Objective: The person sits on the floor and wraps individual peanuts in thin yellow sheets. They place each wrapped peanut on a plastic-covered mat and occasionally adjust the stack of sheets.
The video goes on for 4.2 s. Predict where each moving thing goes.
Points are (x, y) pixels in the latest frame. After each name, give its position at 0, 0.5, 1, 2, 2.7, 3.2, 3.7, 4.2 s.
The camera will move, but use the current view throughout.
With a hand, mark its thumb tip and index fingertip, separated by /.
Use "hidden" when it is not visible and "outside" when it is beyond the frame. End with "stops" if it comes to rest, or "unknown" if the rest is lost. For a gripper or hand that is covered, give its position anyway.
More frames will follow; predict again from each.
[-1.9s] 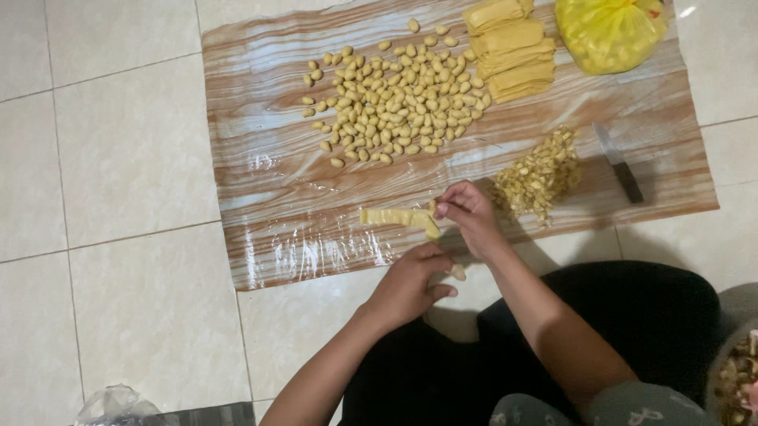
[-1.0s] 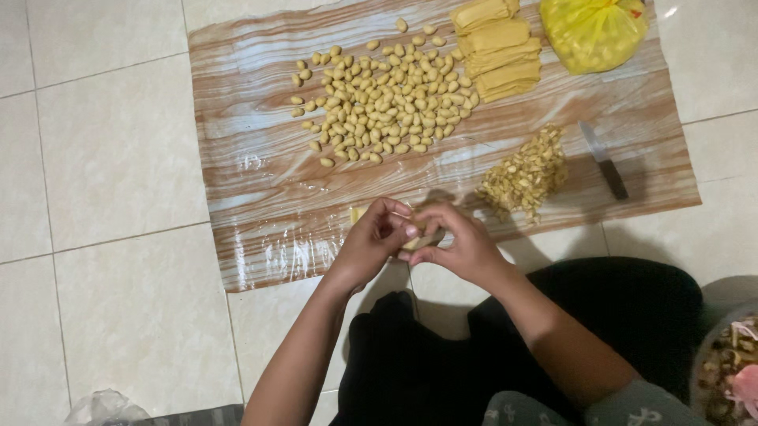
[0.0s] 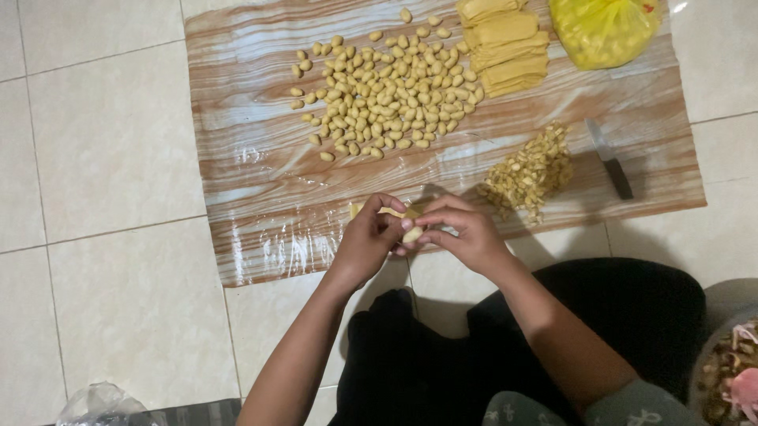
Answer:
thin yellow dough strip: (394, 213) (406, 215) (409, 180) (428, 221) (430, 226) (411, 218) (454, 221) (428, 221)
left hand: (407, 222)/(403, 212) (409, 217)/(426, 200) (404, 182)/(415, 176) (428, 222)/(434, 220) (435, 239)/(435, 225) (429, 228)/(425, 217) (463, 196)/(479, 188) (435, 231)/(434, 223)
right hand: (422, 240)/(419, 220) (425, 240)/(427, 231) (538, 225)/(535, 218) (430, 235)/(428, 213) (436, 232)/(438, 222) (441, 250)/(441, 228) (465, 232)/(469, 228) (546, 157)/(540, 142)

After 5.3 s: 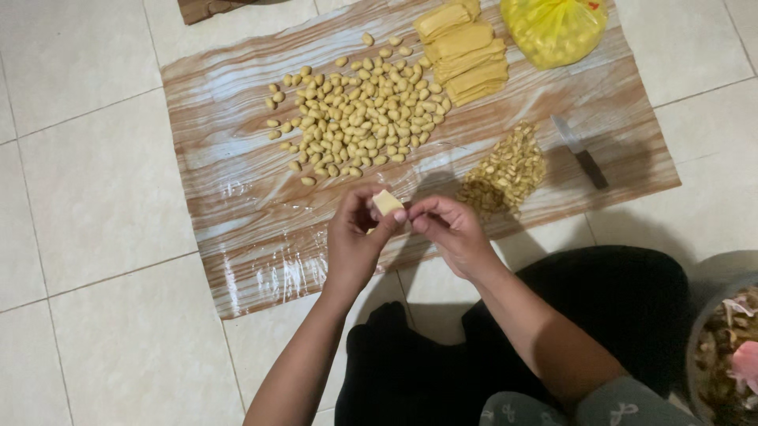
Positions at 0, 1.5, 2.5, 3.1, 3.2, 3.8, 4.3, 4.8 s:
thin yellow dough strip: (387, 204) (399, 232) (390, 235) (388, 225) (388, 223) (394, 227) stops
left hand: (401, 213)/(388, 193) (401, 246)/(392, 233) (382, 250)/(371, 260) (332, 212)/(321, 203) (324, 199)/(317, 198) (404, 241)/(396, 227) (404, 242)/(398, 229) (398, 246)/(391, 237)
right hand: (416, 225)/(414, 215) (400, 260)/(397, 238) (454, 205)/(454, 190) (459, 227)/(463, 219) (461, 231)/(460, 220) (417, 225)/(419, 218) (403, 239)/(401, 202) (402, 244)/(405, 234)

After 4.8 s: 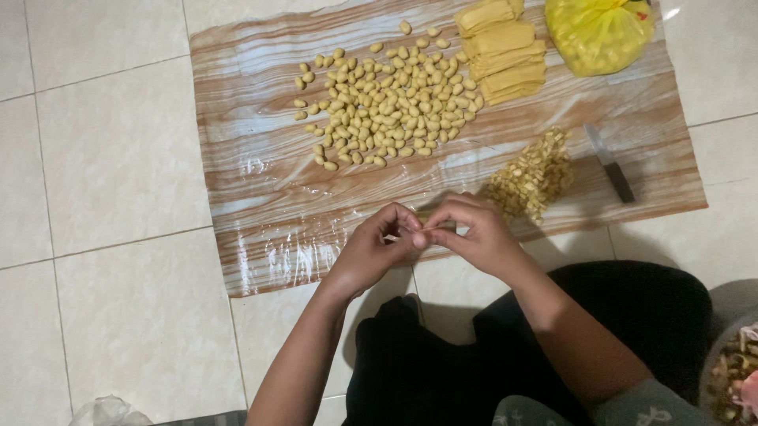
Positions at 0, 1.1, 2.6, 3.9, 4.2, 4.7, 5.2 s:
thin yellow dough strip: (423, 225) (405, 237) (406, 218) (424, 231) (421, 240) (420, 231) (442, 229)
dough-wrapped peanut: hidden hidden hidden (420, 241) (413, 232) (434, 196) (452, 164)
left hand: (423, 240)/(414, 230) (403, 235)/(408, 233) (412, 232)/(403, 221) (422, 245)/(415, 241) (416, 241)/(418, 227) (412, 244)/(413, 236) (441, 223)/(457, 199)
right hand: (425, 238)/(429, 228) (413, 245)/(414, 238) (519, 183)/(525, 175) (426, 242)/(426, 235) (427, 241)/(423, 219) (423, 253)/(423, 241) (453, 231)/(456, 225)

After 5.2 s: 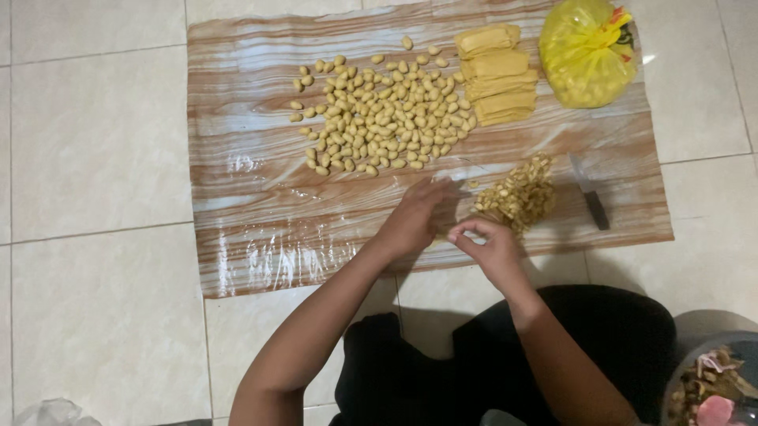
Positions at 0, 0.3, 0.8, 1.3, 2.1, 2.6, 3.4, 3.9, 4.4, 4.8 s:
thin yellow dough strip: (441, 234) (438, 238) (428, 222) (430, 217) (437, 228) (432, 239) (447, 260) (443, 220) (446, 205) (436, 219)
dough-wrapped peanut: (454, 172) (464, 156) stops
left hand: (440, 228)/(457, 206) (441, 247)/(438, 235) (426, 240)/(418, 225) (427, 220)/(421, 206) (433, 233)/(434, 222) (428, 219)/(427, 197) (443, 216)/(451, 208) (448, 230)/(444, 219) (450, 242)/(447, 222) (443, 207)/(432, 191)
right hand: (450, 238)/(452, 232) (483, 195)/(482, 174) (464, 190)/(461, 161) (432, 230)/(436, 217) (440, 237)/(442, 226) (436, 237)/(430, 211) (444, 245)/(446, 240) (531, 158)/(524, 154) (466, 179)/(467, 172) (441, 222)/(443, 205)

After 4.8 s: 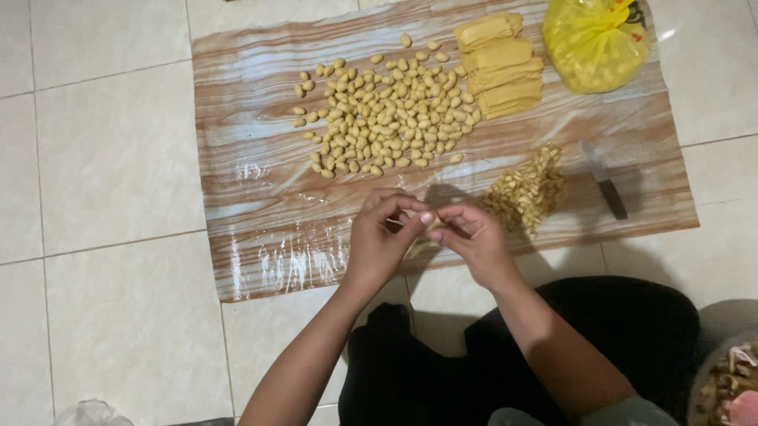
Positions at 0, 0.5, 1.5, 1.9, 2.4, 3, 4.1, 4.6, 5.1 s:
thin yellow dough strip: (426, 232) (443, 243) (434, 247) (440, 243) (446, 239) (442, 224) (447, 236) (448, 250) (453, 235)
left hand: (431, 220)/(420, 204) (430, 233)/(428, 213) (435, 234)/(430, 225) (454, 245)/(455, 240) (450, 240)/(439, 240) (444, 221)/(433, 208) (447, 241)/(450, 230) (446, 243)/(445, 232) (453, 243)/(452, 221)
right hand: (433, 234)/(434, 216) (430, 255)/(437, 231) (445, 253)/(441, 233) (451, 261)/(454, 254) (502, 197)/(496, 194) (453, 226)/(450, 220) (450, 244)/(450, 228) (458, 256)/(455, 237) (459, 248)/(462, 243)

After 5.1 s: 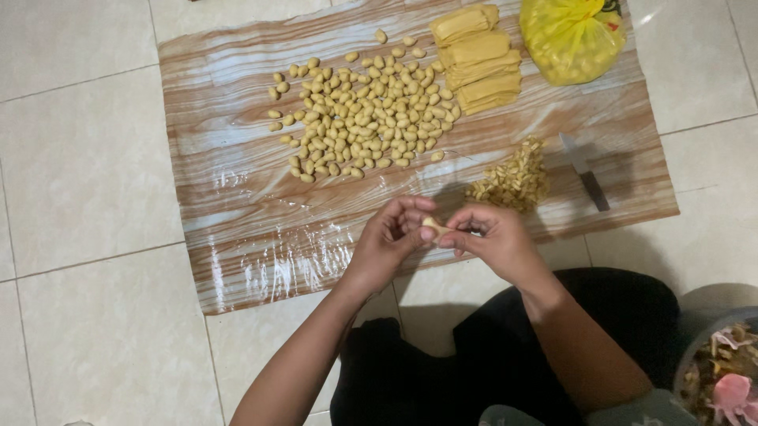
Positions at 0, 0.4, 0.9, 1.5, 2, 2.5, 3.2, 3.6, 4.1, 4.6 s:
dough-wrapped peanut: (431, 224) (438, 233) (428, 240) (425, 245) (444, 210) hidden hidden hidden hidden hidden
left hand: (435, 234)/(434, 212) (439, 247)/(444, 221) (424, 247)/(435, 238) (415, 243)/(436, 239) (382, 249)/(394, 235) (334, 275)/(350, 264) (312, 317)/(326, 308) (324, 318)/(335, 308) (328, 311)/(345, 301) (331, 300)/(345, 291)
right hand: (442, 239)/(445, 233) (443, 239)/(445, 237) (434, 248)/(440, 228) (426, 247)/(428, 229) (445, 204)/(443, 204) (457, 166)/(454, 150) (478, 75)/(487, 66) (463, 48)/(471, 42) (530, 85)/(537, 82) (519, 92)/(524, 94)

